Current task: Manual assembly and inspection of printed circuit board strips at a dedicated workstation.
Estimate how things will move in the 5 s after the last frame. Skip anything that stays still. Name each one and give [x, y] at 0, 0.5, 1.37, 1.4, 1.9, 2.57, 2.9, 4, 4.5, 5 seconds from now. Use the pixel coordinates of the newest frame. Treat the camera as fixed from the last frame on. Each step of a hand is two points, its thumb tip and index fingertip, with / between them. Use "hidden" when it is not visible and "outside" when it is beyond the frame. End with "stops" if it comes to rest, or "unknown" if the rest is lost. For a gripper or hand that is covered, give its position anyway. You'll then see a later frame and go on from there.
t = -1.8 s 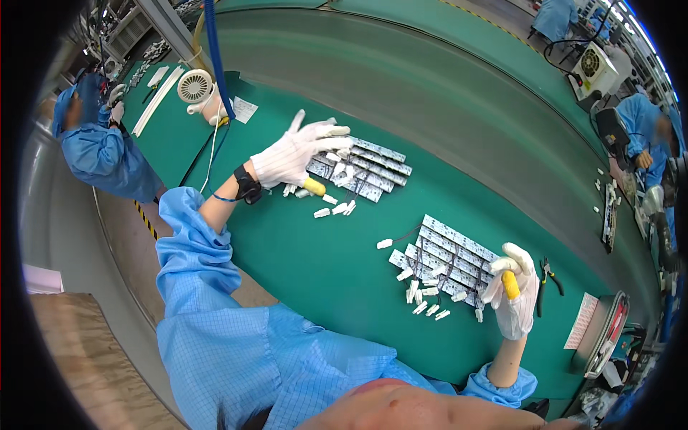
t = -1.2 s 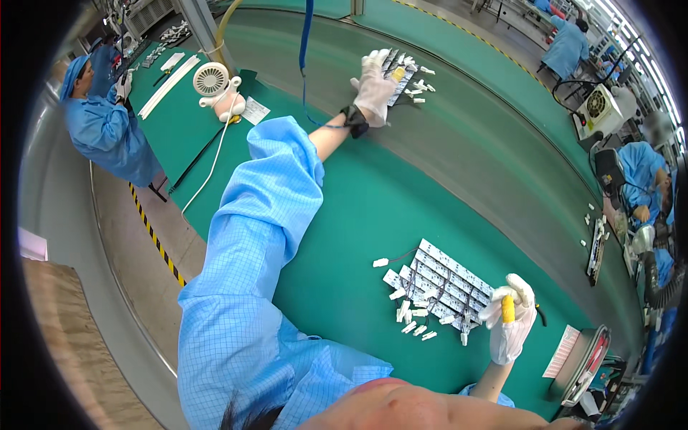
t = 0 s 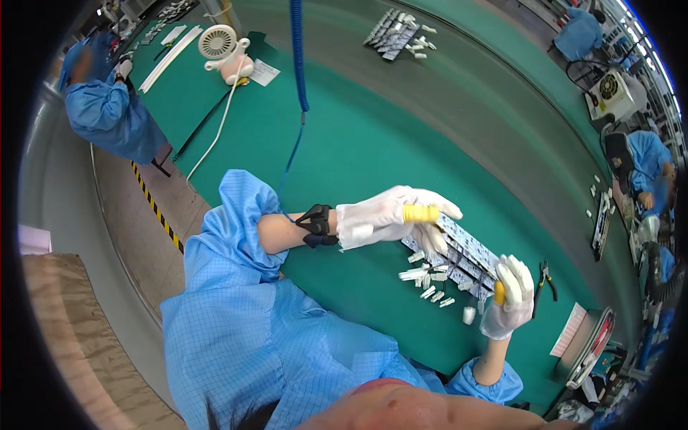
left hand: [439, 215]/[456, 219] [427, 234]/[445, 197] [420, 229]/[428, 194] [418, 225]/[426, 196] [420, 214]/[427, 192] [412, 209]/[416, 172] [419, 195]/[419, 165] [427, 215]/[435, 190] [426, 212]/[430, 184] [432, 191]/[432, 164]
right hand: [499, 282]/[507, 270] [530, 267]/[528, 249] [531, 284]/[531, 265] [531, 284]/[530, 265] [535, 286]/[523, 268] [519, 287]/[523, 265] [529, 299]/[523, 264] [528, 279]/[522, 258] [525, 275]/[525, 253] [518, 291]/[521, 261]

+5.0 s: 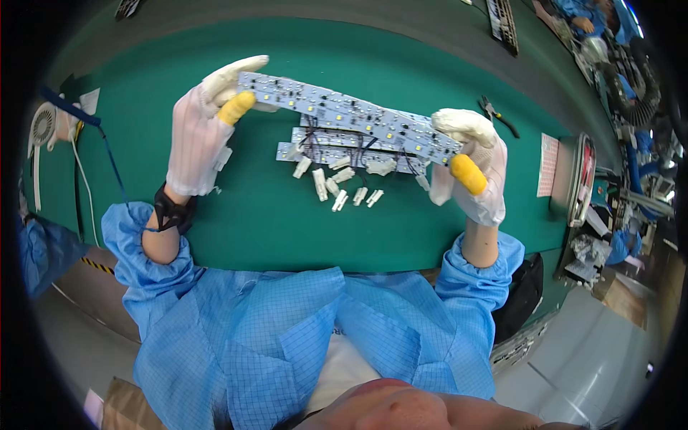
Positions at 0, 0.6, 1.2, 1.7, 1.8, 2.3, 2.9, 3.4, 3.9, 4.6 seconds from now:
white LED circuit board strip: [350, 113] [353, 110] [346, 111] outside stops
bunch of wired circuit board strips: [503, 24] [503, 24] [503, 24] [503, 24] [503, 24] outside [374, 67] [386, 80] stops
left hand: [260, 94]/[260, 60] [249, 99]/[259, 96] [239, 92]/[269, 92] [236, 40]/[222, 13] [245, 46]/[238, 20] [259, 54]/[270, 33] [242, 57]/[262, 30] [240, 60]/[262, 30] [268, 97]/[307, 95] [273, 150]/[266, 93]
right hand: [457, 158]/[444, 115] [467, 125]/[441, 125] [475, 129]/[435, 129] [471, 125]/[449, 78] [455, 82]/[463, 50] [466, 9]/outside [433, 103]/[413, 70] [450, 78]/[447, 66] [429, 132]/[441, 74] [469, 117]/[458, 85]

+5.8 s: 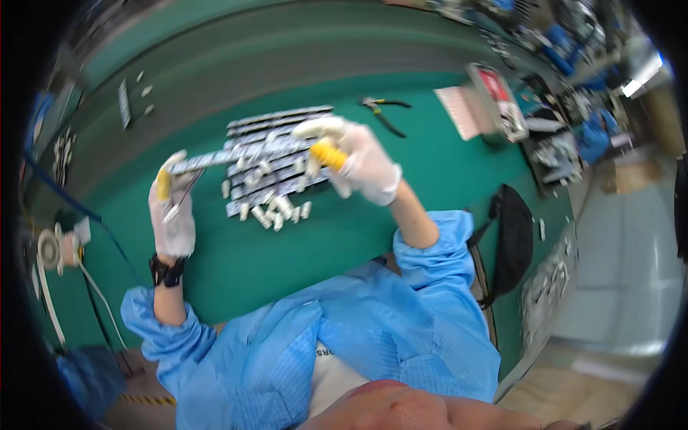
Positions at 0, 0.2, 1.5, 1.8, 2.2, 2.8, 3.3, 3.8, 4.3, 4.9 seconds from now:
white LED circuit board strip: [245, 154] [276, 166] [177, 117] [166, 99] hidden hidden hidden hidden hidden hidden
left hand: [187, 181]/[185, 156] [198, 186]/[196, 149] [177, 178]/[203, 169] [183, 184]/[211, 171] [132, 159]/[177, 131] unknown
right hand: [314, 147]/[301, 133] [327, 170]/[315, 137] [308, 211]/[310, 208] [303, 215]/[304, 206] [364, 273]/[366, 261] unknown

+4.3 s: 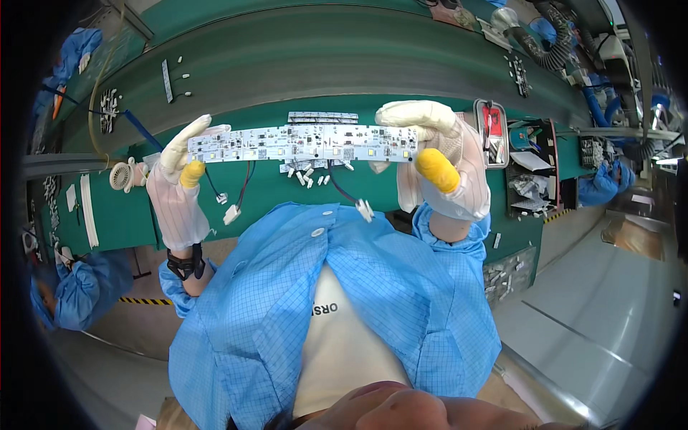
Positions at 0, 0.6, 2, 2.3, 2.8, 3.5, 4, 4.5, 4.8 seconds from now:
white LED circuit board strip: [303, 143] [235, 163] [256, 156] [251, 154] [269, 92] [200, 74] stops
white LED circuit board strip: hidden hidden hidden hidden [325, 114] [297, 111] [328, 127] [321, 133] [306, 137]
left hand: [202, 156]/[202, 118] [212, 177]/[209, 129] [216, 162]/[215, 139] [200, 152]/[210, 136] [245, 100]/[247, 94] [234, 129]/[248, 114] [255, 170]/[239, 121] [232, 166]/[222, 133] [211, 169]/[206, 133]
right hand: [429, 157]/[393, 110] [423, 117]/[398, 91] [409, 119]/[390, 111] [409, 109]/[377, 127] [357, 122]/[357, 111] [345, 105]/[346, 93] [425, 109]/[410, 62] [431, 114]/[414, 89] [411, 131]/[411, 97]

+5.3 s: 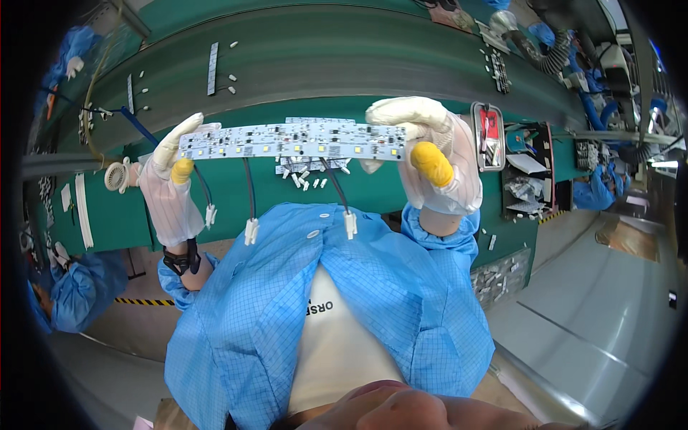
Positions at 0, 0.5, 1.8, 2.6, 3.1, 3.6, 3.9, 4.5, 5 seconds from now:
white LED circuit board strip: [292, 141] [283, 139] [241, 141] [245, 151] [237, 157] [222, 118] [250, 83] [208, 61] [208, 61]
left hand: [192, 152]/[193, 117] [199, 164]/[188, 120] [210, 135]/[203, 103] [203, 151]/[213, 125] [197, 131]/[211, 117] [216, 125]/[233, 107] [236, 94]/[235, 86] [254, 136]/[255, 115] [263, 134]/[259, 122]
right hand: [413, 154]/[380, 116] [410, 131]/[403, 97] [413, 133]/[393, 95] [410, 96]/[383, 102] [393, 127]/[378, 128] [367, 103]/[357, 85] [347, 123]/[351, 97] [511, 107]/[510, 42] [538, 170]/[574, 99]

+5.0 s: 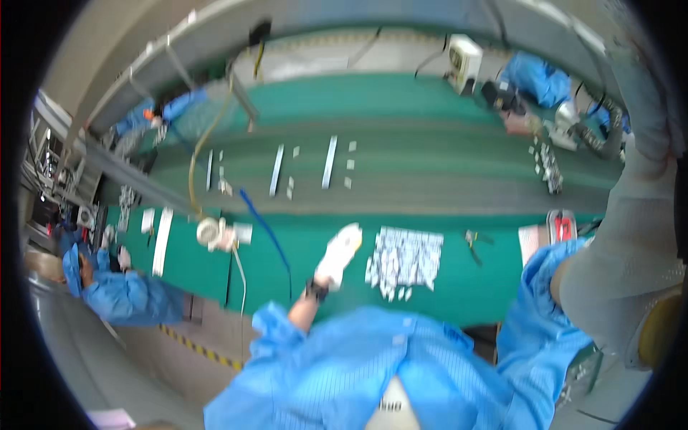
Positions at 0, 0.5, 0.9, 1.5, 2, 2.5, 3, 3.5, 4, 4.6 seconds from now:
white LED circuit board strip: [412, 233] [412, 233] [412, 233] [412, 233] [394, 230] [409, 259] [413, 263] [410, 263] [406, 267] [416, 270]
left hand: [356, 240]/[353, 228] [355, 238]/[354, 227] [356, 239]/[357, 228] [359, 258]/[362, 247] [340, 243]/[343, 232] [348, 257]/[362, 247] [358, 292]/[351, 245] [357, 291]/[346, 249] [354, 295]/[342, 254] [368, 305]/[356, 261]
right hand: [586, 259]/[607, 184] [582, 267]/[596, 176] [564, 266]/[557, 143] [426, 240]/[428, 223] [415, 232]/[416, 225] [460, 258]/[474, 206] [495, 237]/[486, 228] [486, 246]/[480, 233] [484, 247]/[477, 234] [503, 248]/[491, 226]

